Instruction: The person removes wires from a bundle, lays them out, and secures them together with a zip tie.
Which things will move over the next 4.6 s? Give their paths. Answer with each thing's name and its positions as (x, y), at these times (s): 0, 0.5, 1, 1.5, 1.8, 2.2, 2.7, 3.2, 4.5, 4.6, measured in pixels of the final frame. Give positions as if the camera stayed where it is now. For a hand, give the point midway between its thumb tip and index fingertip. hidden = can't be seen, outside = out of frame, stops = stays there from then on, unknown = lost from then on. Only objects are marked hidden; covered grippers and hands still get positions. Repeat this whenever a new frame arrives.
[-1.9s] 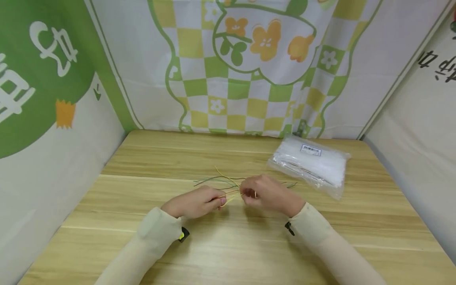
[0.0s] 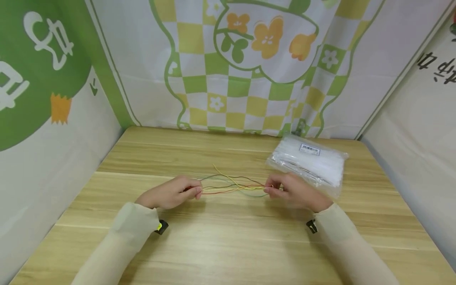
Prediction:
left hand: (194, 192) (188, 191) (189, 193) (187, 197) (183, 194) (183, 196) (183, 196) (186, 194) (219, 197) (219, 197)
right hand: (259, 190) (266, 192) (270, 193) (275, 188) (276, 188) (277, 192) (274, 191) (271, 185) (220, 199) (219, 198)

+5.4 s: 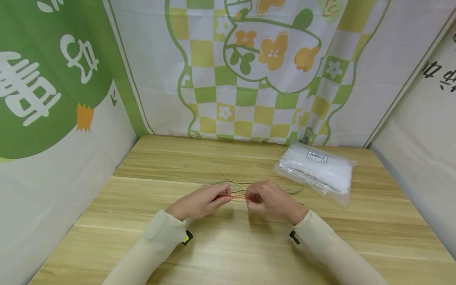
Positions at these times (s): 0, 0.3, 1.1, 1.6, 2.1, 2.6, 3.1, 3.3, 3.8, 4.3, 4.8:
left hand: (224, 199) (230, 198) (223, 194) (230, 196) (222, 201) (227, 205) (227, 199) (231, 199) (233, 199) (232, 197) (229, 199)
right hand: (242, 201) (230, 200) (251, 196) (246, 195) (256, 194) (249, 198) (241, 191) (235, 193) (234, 193) (238, 194) (242, 194)

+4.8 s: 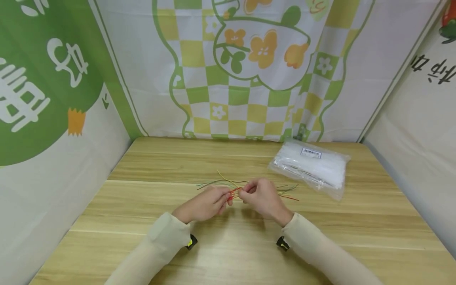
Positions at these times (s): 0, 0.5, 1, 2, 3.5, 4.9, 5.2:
left hand: (224, 198) (218, 196) (224, 197) (225, 194) (214, 198) (209, 195) (201, 193)
right hand: (236, 192) (240, 194) (237, 194) (235, 193) (245, 197) (257, 193) (261, 190)

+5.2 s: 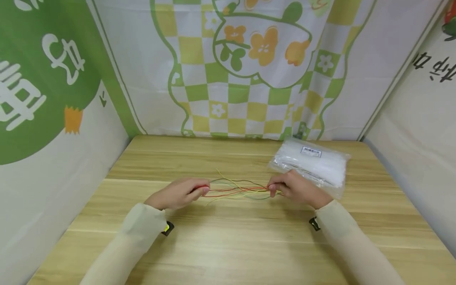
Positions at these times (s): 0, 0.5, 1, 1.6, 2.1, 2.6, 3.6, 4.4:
left hand: (200, 193) (196, 186) (200, 185) (196, 186) (210, 193) (226, 197) (222, 204) (202, 189)
right hand: (261, 190) (264, 191) (267, 188) (270, 188) (254, 189) (223, 193) (224, 184) (259, 186)

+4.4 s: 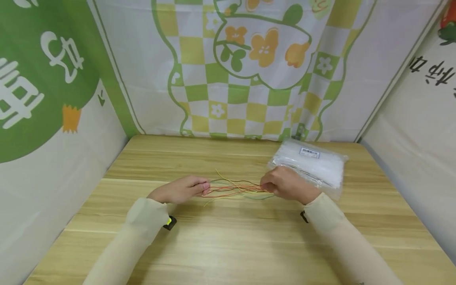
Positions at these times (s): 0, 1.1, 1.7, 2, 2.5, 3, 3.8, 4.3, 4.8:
left hand: (202, 189) (191, 189) (190, 186) (194, 191) (194, 192) (205, 196) (227, 200) (217, 198) (219, 200)
right hand: (258, 186) (272, 184) (278, 190) (273, 190) (274, 190) (260, 191) (224, 196) (240, 192) (238, 190)

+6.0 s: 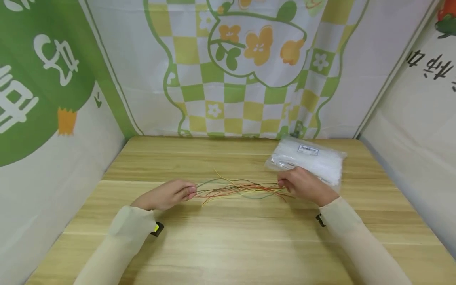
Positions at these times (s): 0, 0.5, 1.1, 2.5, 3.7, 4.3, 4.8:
left hand: (187, 194) (184, 189) (178, 185) (184, 190) (226, 188) (220, 194) (222, 194)
right hand: (274, 183) (275, 183) (278, 183) (279, 191) (292, 166) (288, 165) (288, 165)

